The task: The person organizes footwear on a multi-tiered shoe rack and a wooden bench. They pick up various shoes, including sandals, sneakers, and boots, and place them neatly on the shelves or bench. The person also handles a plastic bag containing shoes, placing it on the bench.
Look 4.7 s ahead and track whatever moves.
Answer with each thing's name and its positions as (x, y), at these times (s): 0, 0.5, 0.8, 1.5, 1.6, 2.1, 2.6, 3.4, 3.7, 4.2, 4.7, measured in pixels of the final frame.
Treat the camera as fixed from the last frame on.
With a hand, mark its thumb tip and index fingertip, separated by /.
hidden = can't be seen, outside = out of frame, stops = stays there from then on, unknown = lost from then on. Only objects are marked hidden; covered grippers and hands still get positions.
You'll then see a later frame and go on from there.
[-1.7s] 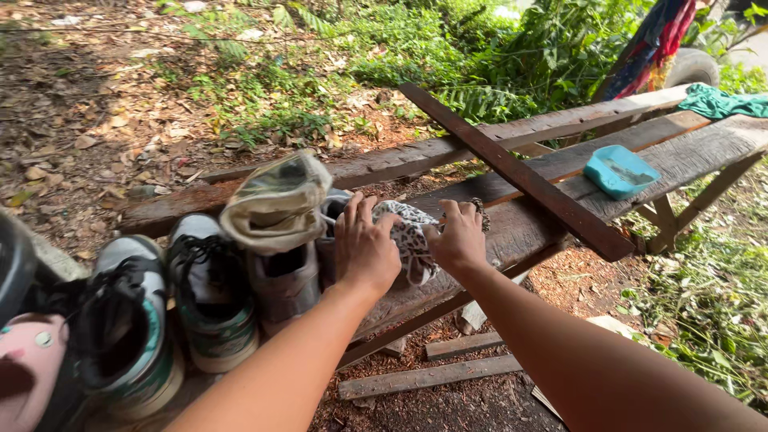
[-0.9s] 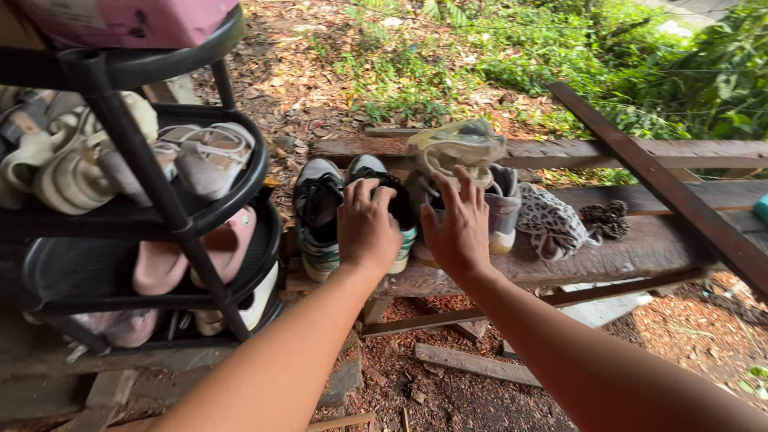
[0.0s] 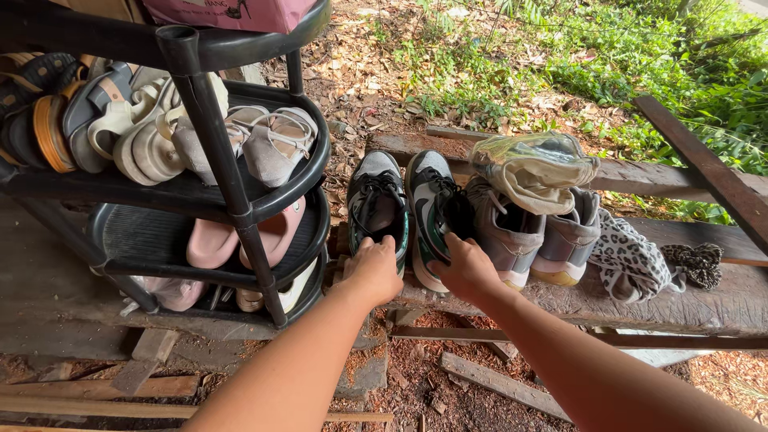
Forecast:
green, white and black sneaker: (377, 206) (374, 213) (362, 205) (326, 211) (323, 212) (324, 233) (286, 248) (151, 303) (155, 313) (141, 336) (68, 330)
green, white and black sneaker: (437, 214) (434, 222) (423, 215) (397, 227) (397, 231) (390, 254) (368, 262) (250, 330) (254, 331) (237, 373) (155, 369)
left hand: (393, 283)/(387, 255) (385, 267)/(379, 244) (377, 238)/(364, 217) (338, 243)/(326, 222) (336, 245)/(323, 225) (336, 269)/(322, 246) (295, 278)/(282, 257) (137, 315)/(142, 286) (138, 323)/(140, 295) (119, 348)/(118, 316) (59, 341)/(46, 317)
right hand: (431, 267)/(446, 244) (426, 273)/(439, 256) (407, 259)/(422, 244) (379, 278)/(395, 258) (380, 282)/(396, 263) (370, 302)/(384, 279) (343, 308)/(365, 285) (216, 350)/(249, 332) (228, 353)/(258, 332) (218, 391)/(248, 367) (141, 406)/(171, 364)

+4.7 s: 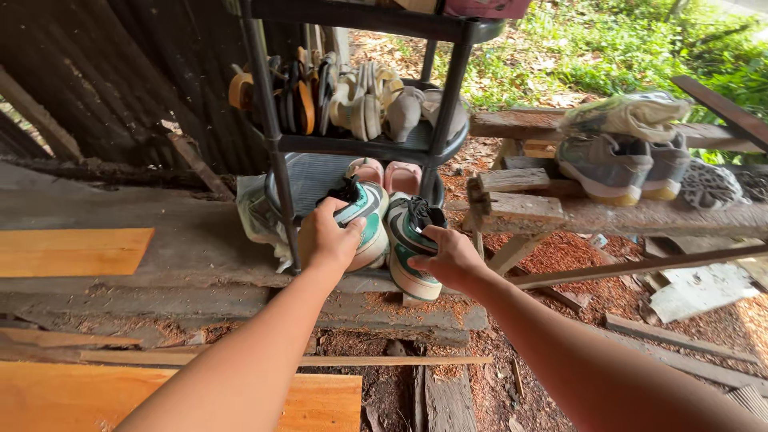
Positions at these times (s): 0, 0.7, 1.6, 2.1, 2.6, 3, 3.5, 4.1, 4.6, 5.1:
green, white and black sneaker: (359, 218) (281, 208) (231, 195) (241, 177) (252, 176) (261, 176) (269, 169) (270, 184) stops
green, white and black sneaker: (414, 242) (341, 209) (314, 198) (318, 192) (310, 190) (305, 191) (310, 191) (317, 188) stops
left hand: (364, 220)/(347, 209) (278, 196)/(269, 192) (232, 187)/(220, 181) (243, 179)/(237, 171) (256, 181)/(251, 173) (263, 188)/(262, 176) (275, 189)/(276, 173) (283, 192)/(267, 172) (317, 192)/(298, 164) (389, 179)/(368, 149)
right hand: (412, 264)/(416, 244) (342, 231)/(347, 212) (312, 221)/(323, 209) (315, 205)/(326, 194) (305, 200)/(314, 187) (300, 198)/(307, 182) (314, 196)/(307, 177) (339, 210)/(335, 177) (380, 202)/(374, 167) (447, 186)/(450, 149)

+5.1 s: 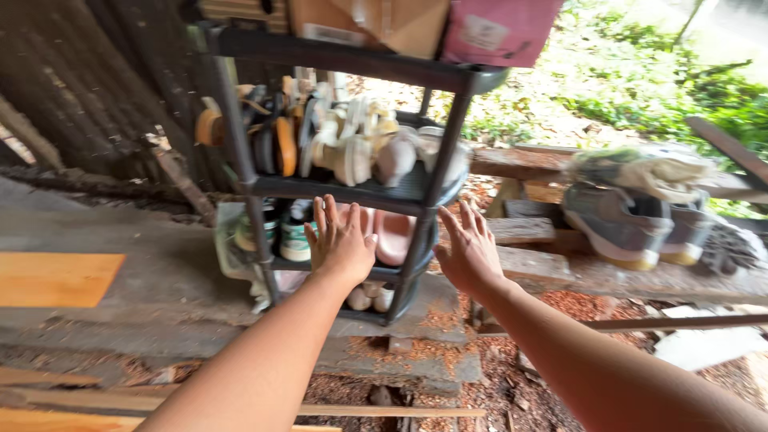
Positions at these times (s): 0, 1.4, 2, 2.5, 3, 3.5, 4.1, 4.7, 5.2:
clear plastic bag of shoes: (640, 169) (640, 169) (640, 169) (640, 169) (640, 169) (596, 184) (584, 184) (576, 194) (554, 197)
white leopard-print cloth: (728, 247) (728, 247) (728, 247) (728, 247) (728, 247) (728, 247) (728, 247) (683, 216) (680, 149)
left hand: (373, 237)/(352, 202) (430, 217)/(412, 182) (469, 200)/(466, 178) (531, 205)/(526, 185) (593, 185)/(585, 173) (607, 170)/(567, 184) (663, 190)/(657, 173) (606, 171)/(591, 149) (566, 184)/(544, 195)
right hand: (436, 247)/(442, 207) (486, 237)/(498, 197) (509, 220)/(516, 187) (578, 206)/(587, 176) (647, 180)/(662, 143) (638, 206)/(636, 190) (674, 194)/(676, 177) (677, 236)/(691, 234) (655, 171)/(661, 157)

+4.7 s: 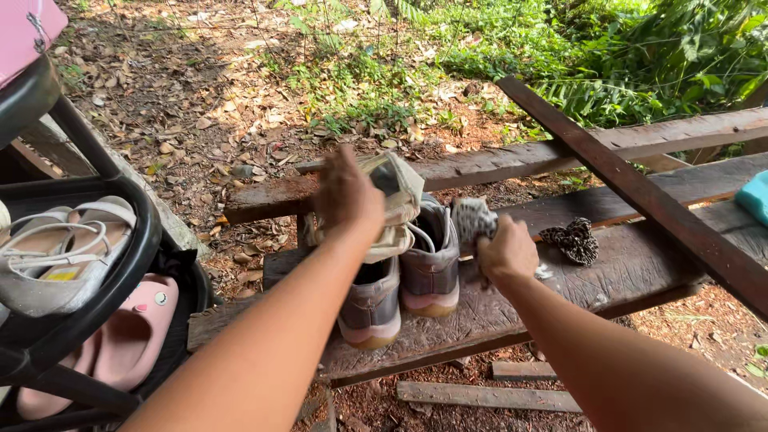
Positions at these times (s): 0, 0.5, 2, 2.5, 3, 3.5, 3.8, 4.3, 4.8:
clear plastic bag of shoes: (374, 206) (372, 205) (137, 239) (168, 258) (181, 307) (211, 321) (235, 346) (231, 335) (255, 309)
white leopard-print cloth: (475, 223) (414, 155) (253, 200) (249, 223) (187, 194) (254, 170) (271, 182) (325, 144) (171, 243)
left hand: (368, 187)/(345, 160) (357, 198)/(339, 215) (55, 285)/(135, 255) (162, 239)/(183, 237) (181, 286)/(205, 271) (220, 297)/(237, 282) (256, 320)/(265, 281) (227, 316)/(241, 297) (240, 257)/(242, 247)
right hand: (484, 242)/(501, 235) (417, 179)/(428, 155) (251, 206)/(262, 211) (262, 241)/(270, 239) (209, 227)/(254, 191) (282, 209)/(307, 194) (274, 212)/(326, 172) (340, 170)/(350, 182) (228, 266)/(247, 222)

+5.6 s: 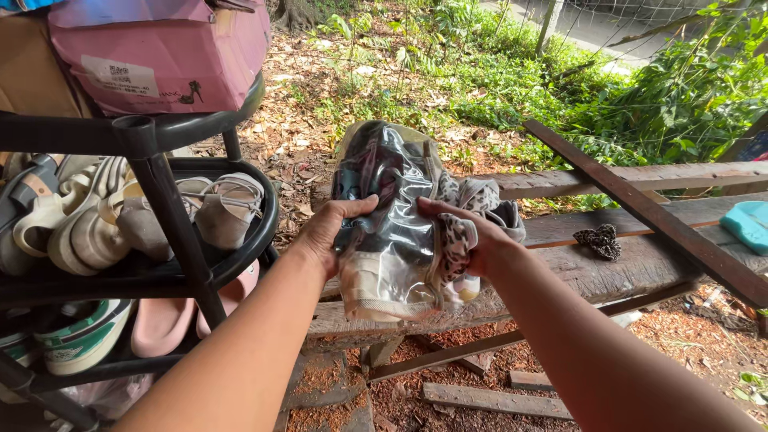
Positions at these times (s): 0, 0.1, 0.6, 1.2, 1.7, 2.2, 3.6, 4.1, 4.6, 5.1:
clear plastic bag of shoes: (386, 220) (387, 219) (401, 220) (430, 212) (418, 203) (405, 235) (356, 236) (349, 203) (349, 202) (365, 211)
white leopard-print cloth: (462, 216) (463, 218) (478, 220) (504, 221) (534, 173) (445, 175) (368, 141) (431, 150) (429, 193) (454, 211)
left hand: (376, 202)/(378, 207) (375, 200)/(381, 202) (384, 178)/(388, 188) (426, 211)/(425, 216) (420, 198)/(413, 202) (410, 233)/(404, 232) (356, 215)/(350, 212) (338, 199)/(337, 196) (321, 176)/(333, 184) (360, 223)/(351, 213)
right hand: (423, 200)/(413, 213) (421, 200)/(412, 214) (428, 216)/(433, 223) (473, 213)/(457, 213) (479, 182)/(490, 189) (429, 198)/(441, 196) (354, 176)/(379, 163) (401, 170)/(419, 174) (374, 181)/(367, 195) (426, 187)/(428, 218)

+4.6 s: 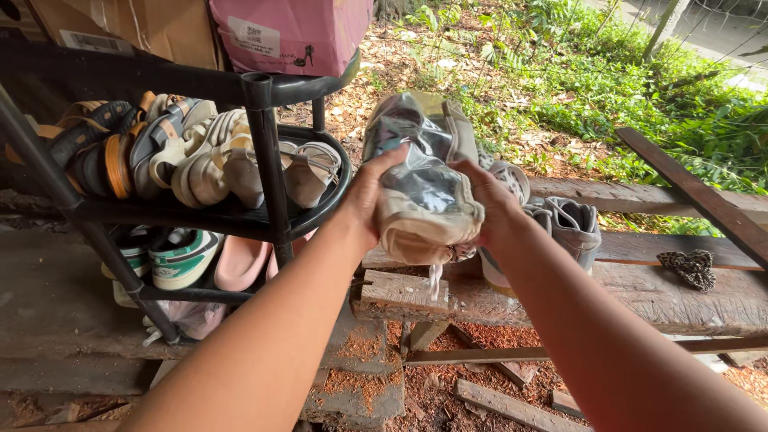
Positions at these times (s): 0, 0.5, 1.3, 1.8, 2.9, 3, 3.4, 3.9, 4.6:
clear plastic bag of shoes: (424, 180) (436, 192) (441, 225) (428, 238) (418, 193) (417, 196) (421, 194) stops
white leopard-print cloth: (504, 182) (525, 205) (487, 154) (441, 150) (493, 200) (488, 213) (483, 211) (491, 209) (487, 204)
left hand: (406, 150)/(411, 161) (433, 200)/(423, 192) (444, 248)/(438, 198) (429, 247)/(424, 197) (416, 217)/(400, 183) (414, 209)/(402, 199) (418, 208)/(408, 203) (426, 182)/(388, 212) (415, 181)/(370, 204)
right hand: (452, 163)/(440, 177) (501, 177)/(496, 210) (464, 162)/(485, 161) (426, 174)/(446, 173) (474, 175)/(470, 210) (470, 172)/(451, 208) (456, 182)/(445, 204) (462, 185)/(459, 201) (456, 182)/(455, 194)

